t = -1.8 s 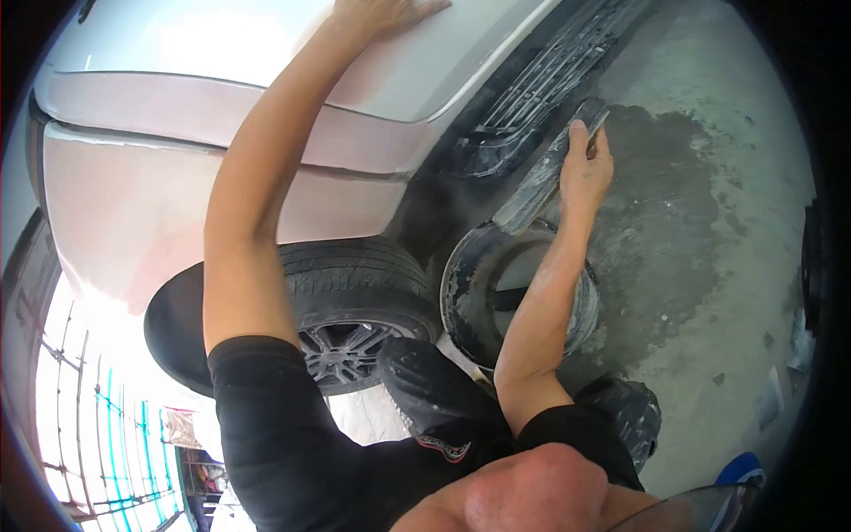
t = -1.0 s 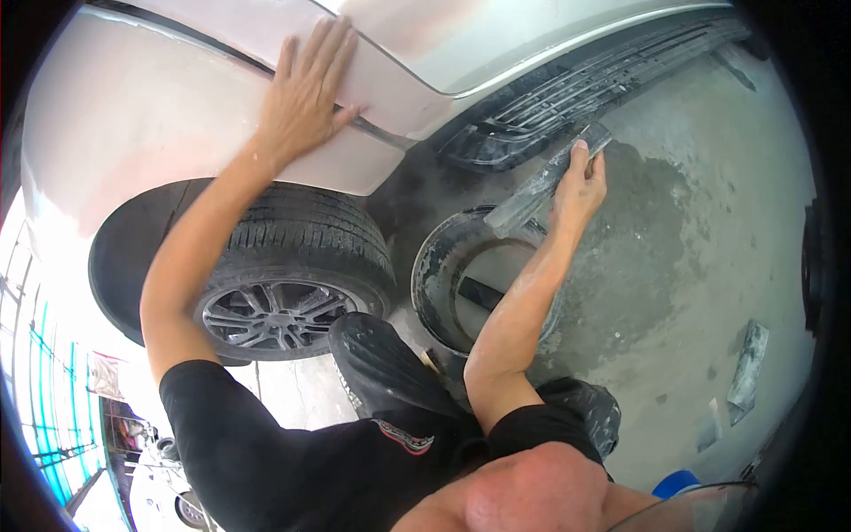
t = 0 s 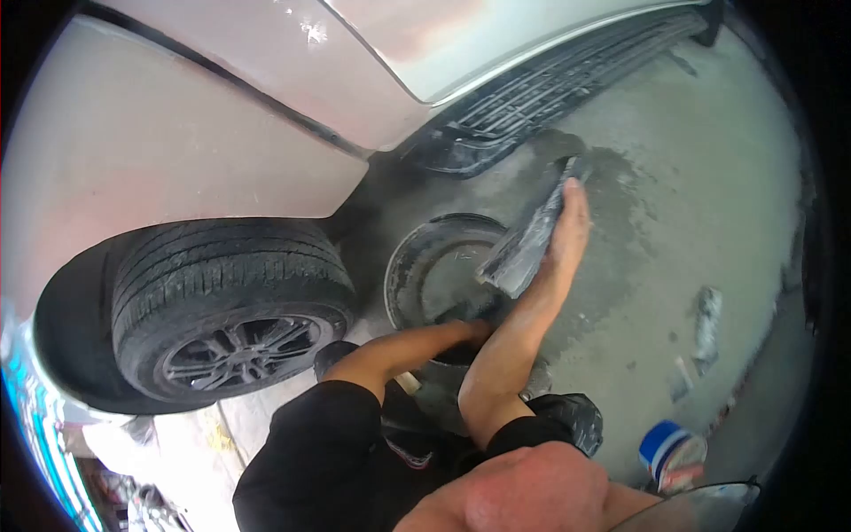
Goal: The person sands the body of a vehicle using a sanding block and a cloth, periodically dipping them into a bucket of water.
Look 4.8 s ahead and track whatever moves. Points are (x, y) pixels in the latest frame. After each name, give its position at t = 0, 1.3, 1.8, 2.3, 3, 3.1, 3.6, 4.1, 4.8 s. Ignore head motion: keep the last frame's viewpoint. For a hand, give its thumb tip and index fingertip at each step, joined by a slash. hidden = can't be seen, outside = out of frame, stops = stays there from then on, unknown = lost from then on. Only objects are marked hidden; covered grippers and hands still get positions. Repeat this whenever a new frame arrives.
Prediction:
long sanding block with grey sandpaper: (532, 233) (484, 307) (482, 334) (480, 312) (446, 91) (434, 90) (409, 94) (381, 77) (374, 75)
left hand: (515, 293)/(526, 294) (420, 296)/(413, 275) (428, 297)/(418, 279) (425, 283)/(420, 278) (432, 284)/(421, 280) (433, 284)/(422, 280) (434, 286)/(422, 283) stops
right hand: (571, 181)/(558, 175) (481, 265)/(489, 280) (456, 296)/(472, 302) (498, 267)/(506, 275) outside outside (389, 14)/outside (363, 51)/(407, 12) (375, 39)/(416, 8)

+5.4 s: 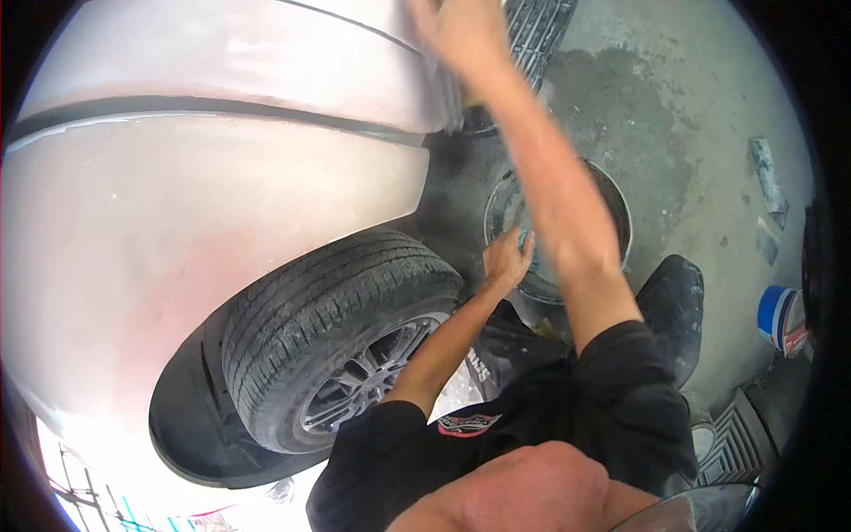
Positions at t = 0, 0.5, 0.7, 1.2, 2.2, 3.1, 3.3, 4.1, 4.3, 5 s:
long sanding block with grey sandpaper: (448, 69) (412, 54) (428, 51) (436, 53) (410, 46) (448, 62) (428, 51) (467, 67) (414, 40) (440, 49)
right hand: (400, 7)/outside (390, 44)/outside (395, 36)/outside (404, 20)/outside (383, 44)/outside (399, 14)/outside (399, 17)/outside outside (391, 28)/outside (395, 17)/outside

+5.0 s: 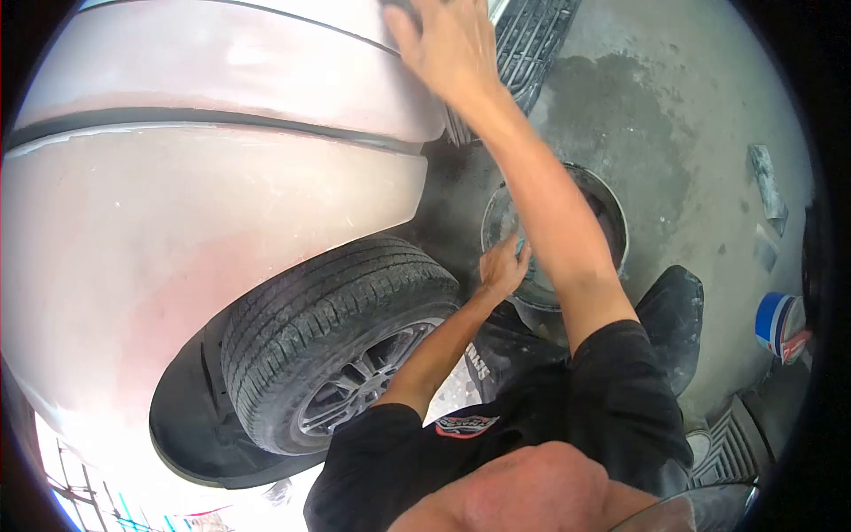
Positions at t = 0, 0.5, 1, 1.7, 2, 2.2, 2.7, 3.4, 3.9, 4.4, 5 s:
long sanding block with grey sandpaper: (436, 60) (394, 53) (440, 55) (466, 84) (467, 82) (411, 41) (451, 84) (484, 44) (445, 52) (402, 48) (397, 49)
right hand: (392, 27)/outside (374, 62)/(372, 10) (405, 4)/outside (398, 18)/outside outside (388, 39)/outside (396, 18)/outside outside (398, 11)/outside (387, 39)/outside (375, 58)/(369, 8)

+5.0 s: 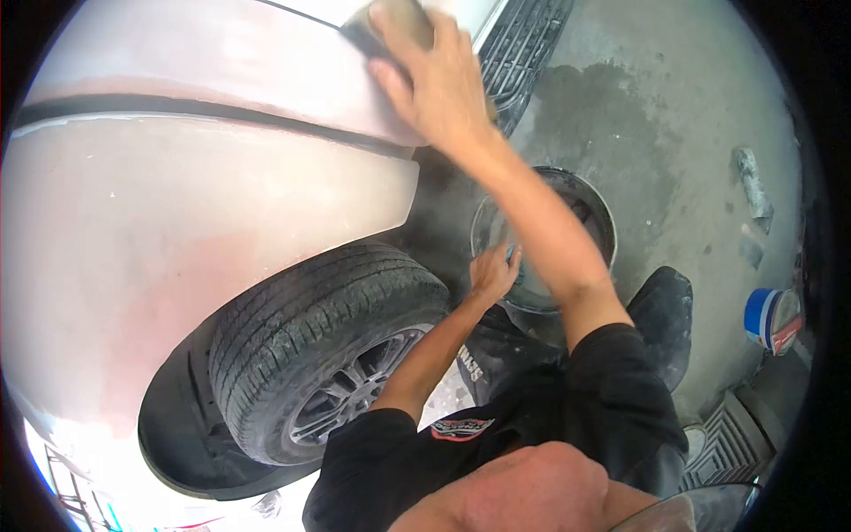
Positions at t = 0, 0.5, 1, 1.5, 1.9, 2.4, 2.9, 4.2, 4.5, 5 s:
long sanding block with grey sandpaper: (402, 51) (450, 80) (403, 50) (452, 66) (413, 43) (554, 74) (581, 212) (580, 217) (579, 219) (558, 238)
small blue cloth: (511, 253) (510, 251) (511, 256) (511, 252) (511, 252) (514, 255) hidden (441, 17) (427, 152) (503, 231)
left hand: (518, 249)/(508, 251) (519, 248)/(508, 249) (518, 251)/(507, 253) (519, 250)/(509, 250) (519, 250)/(508, 252) (520, 252)/(509, 250) (536, 276)/(533, 257) outside (414, 173)/(430, 147) (504, 241)/(503, 230)
right hand: (379, 59)/(377, 10) (396, 17)/outside (380, 61)/(382, 15) (392, 25)/outside (394, 41)/outside (544, 42)/(545, 30) (592, 165)/(577, 162) (581, 170)/(567, 169) (575, 175)/(563, 175) (540, 194)/(540, 204)

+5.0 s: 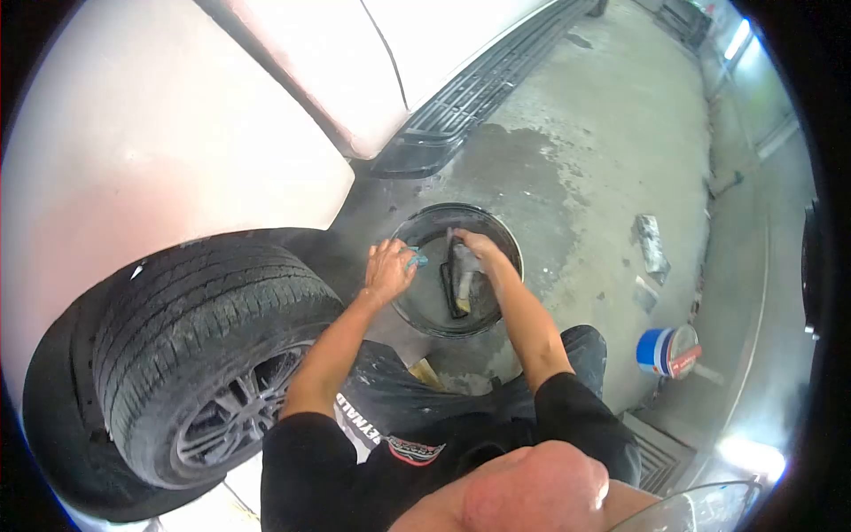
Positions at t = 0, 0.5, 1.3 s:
long sanding block with grey sandpaper: (461, 273) (446, 291) (439, 99)
right hand: (452, 230)/(449, 241) (432, 263)/(433, 269) (449, 28)/(479, 9)

